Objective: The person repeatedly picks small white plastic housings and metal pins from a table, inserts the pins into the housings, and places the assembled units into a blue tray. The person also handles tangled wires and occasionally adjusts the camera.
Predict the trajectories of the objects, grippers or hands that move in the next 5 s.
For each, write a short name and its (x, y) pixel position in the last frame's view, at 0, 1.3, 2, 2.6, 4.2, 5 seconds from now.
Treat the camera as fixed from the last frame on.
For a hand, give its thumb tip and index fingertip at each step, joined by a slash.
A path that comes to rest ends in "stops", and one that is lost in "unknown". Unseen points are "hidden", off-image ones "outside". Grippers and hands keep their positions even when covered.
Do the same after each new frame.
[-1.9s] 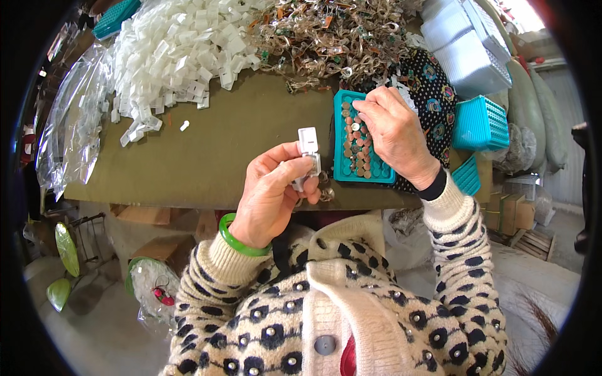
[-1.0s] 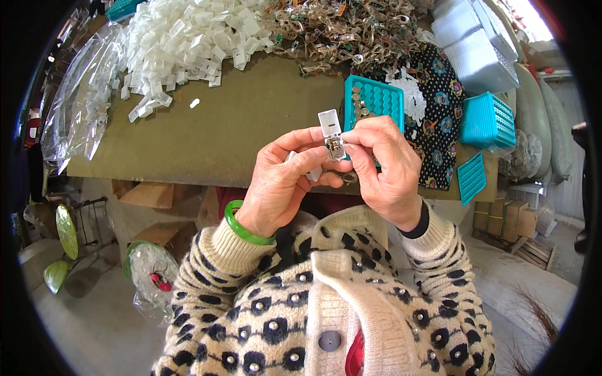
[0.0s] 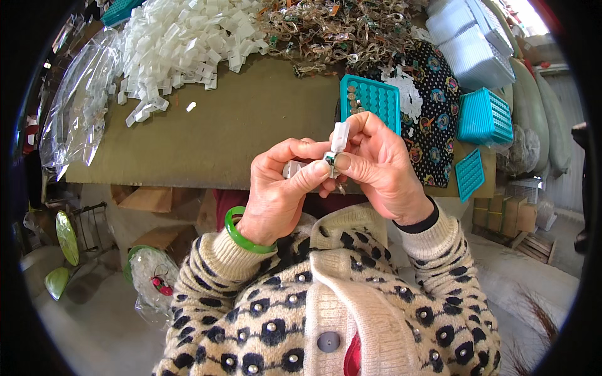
white hinged plastic housing: (337, 150) (326, 173) (324, 162) (332, 163) (334, 160) (334, 166)
small white plastic housing: (293, 169) (300, 174) (306, 171) (303, 168) (313, 177) (298, 168)
small white plastic tab: hidden hidden (403, 133) (408, 136) (345, 152) (341, 159)
left hand: (324, 168)/(322, 148) (310, 159)/(312, 165) (310, 162)/(314, 147) (319, 163)/(325, 147) (319, 152)/(330, 145) (322, 159)/(328, 156)
right hand: (340, 156)/(344, 138) (314, 175)/(320, 153) (406, 139)/(409, 134) (412, 137)/(409, 132) (352, 155)/(355, 148) (355, 164)/(356, 163)

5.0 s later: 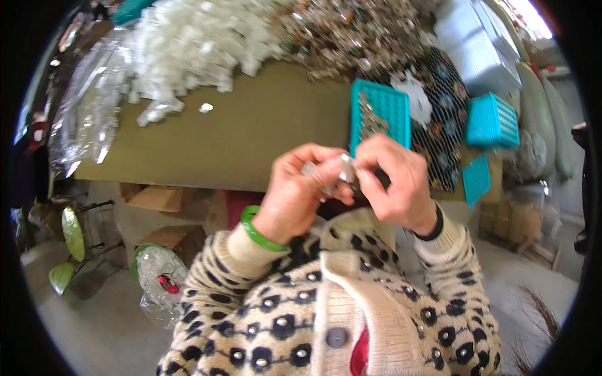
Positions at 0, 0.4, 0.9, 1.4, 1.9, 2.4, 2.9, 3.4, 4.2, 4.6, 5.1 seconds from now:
white hinged plastic housing: hidden (144, 117) (144, 117) (163, 111) (205, 104) (216, 99) (280, 128) (281, 121) (282, 135) (274, 136) (279, 139)
coiled wire with circuit board: hidden hidden hidden hidden hidden hidden (331, 46) (327, 99) (314, 144) (316, 144) (321, 152)
left hand: (335, 162)/(340, 160) (343, 174)/(342, 169) (88, 74)/(85, 62) (161, 117)/(154, 109) (200, 114)/(196, 104) (210, 114)/(208, 98) (267, 132)/(263, 124) (267, 136)/(272, 119) (303, 151)/(296, 135) (298, 147)/(289, 130) (301, 150)/(300, 139)
right hand: (366, 167)/(367, 166) (358, 178)/(357, 178) (359, 184)/(360, 181) (351, 204)/(350, 200) (338, 130)/(341, 128) (311, 60)/(310, 58) (338, 20)/(328, 19) (338, 90)/(321, 85) (322, 153)/(323, 141) (324, 152)/(331, 144) (333, 159)/(344, 159)

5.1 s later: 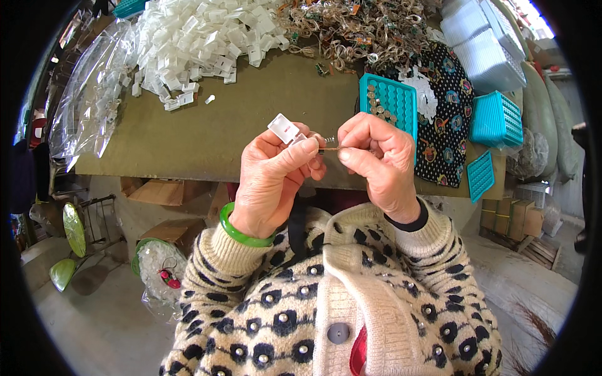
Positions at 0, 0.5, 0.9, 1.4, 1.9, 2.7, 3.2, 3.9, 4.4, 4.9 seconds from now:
white hinged plastic housing: (287, 132) (289, 128) (310, 126) (316, 131) (312, 126) (297, 128) (310, 138) (325, 149) (333, 138) (338, 116)
coiled wire with circuit board: (329, 146) (327, 140) (332, 138) (326, 144) (324, 143) (319, 145) (310, 152) (327, 168) (328, 144) (337, 159)
button cell battery: hidden hidden hidden hidden hidden hidden hidden (375, 95) (375, 82) (370, 97)
left hand: (309, 143)/(307, 131) (309, 145)/(304, 125) (312, 146)/(313, 121) (319, 159)/(310, 133) (317, 144)/(310, 128) (299, 139)/(299, 121) (306, 158)/(303, 139) (322, 160)/(326, 144) (327, 147)/(332, 129) (334, 137)/(334, 113)
right hand: (341, 153)/(352, 153) (339, 146)/(341, 139) (343, 140)/(344, 135) (339, 145)/(340, 146) (342, 152)/(335, 145) (325, 148)/(331, 142) (324, 160)/(315, 146) (381, 100)/(384, 97) (383, 92)/(384, 89) (374, 101)/(378, 97)

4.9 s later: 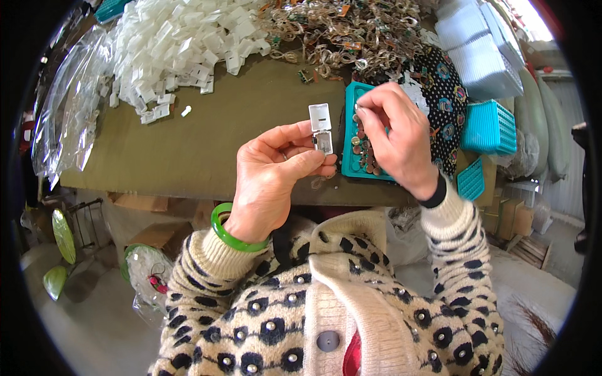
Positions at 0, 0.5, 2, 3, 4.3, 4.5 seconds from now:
white hinged plastic housing: (322, 130) (328, 138) (330, 135) (337, 164) (324, 176) (327, 181)
coiled wire with circuit board: (321, 177) (324, 155) (329, 154) (332, 182) (327, 210) (323, 216)
button cell battery: (357, 108) (331, 146) (334, 149) (335, 179) hidden hidden
left hand: (318, 153)/(318, 126) (325, 161)/(323, 136) (315, 150)/(323, 131) (323, 179)/(323, 163) (307, 168)/(311, 161) (306, 173)/(311, 172)
right hand: (361, 112)/(366, 108) (344, 159)/(340, 145) (345, 143)/(349, 134) (342, 162)/(334, 126) (318, 181)/(318, 157) (313, 186)/(320, 163)

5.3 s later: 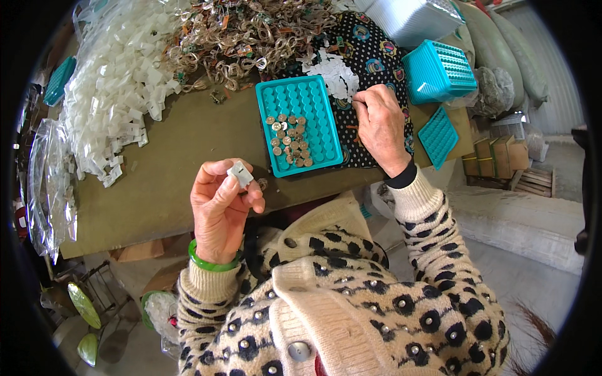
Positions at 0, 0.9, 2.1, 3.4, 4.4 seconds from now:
white hinged plastic housing: (241, 175) (248, 174) hidden hidden (259, 179)
small white plastic tab: hidden (356, 127) (361, 122) (365, 115) (338, 137)
right hand: (358, 102)/(360, 98) (366, 123)/(366, 123) (371, 125)/(368, 120) (370, 118)/(370, 114) (349, 136)/(341, 132)

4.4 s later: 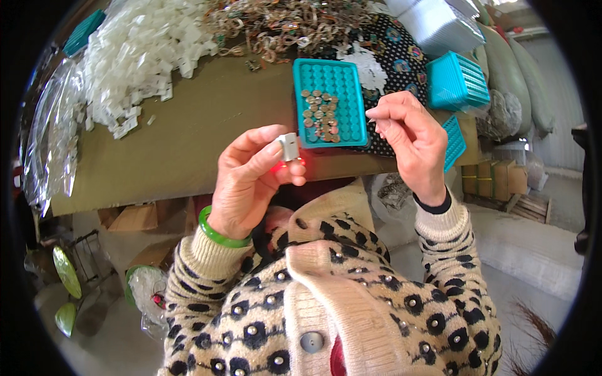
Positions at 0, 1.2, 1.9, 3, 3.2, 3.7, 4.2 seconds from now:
white hinged plastic housing: (288, 147) (288, 151) (272, 147) (212, 138) (212, 168) hidden hidden
small white plastic tab: (370, 119) (297, 146) (280, 145) hidden hidden hidden hidden
left hand: (271, 146)/(280, 130) (275, 147)/(280, 138) (258, 138)/(267, 132) (220, 128)/(230, 114) (223, 153)/(232, 145) (123, 226)/(126, 226) (180, 222)/(184, 222)
right hand: (380, 120)/(373, 116) (310, 143)/(309, 138) (291, 141)/(289, 137) (245, 107)/(249, 101) (240, 151)/(223, 149) outside outside

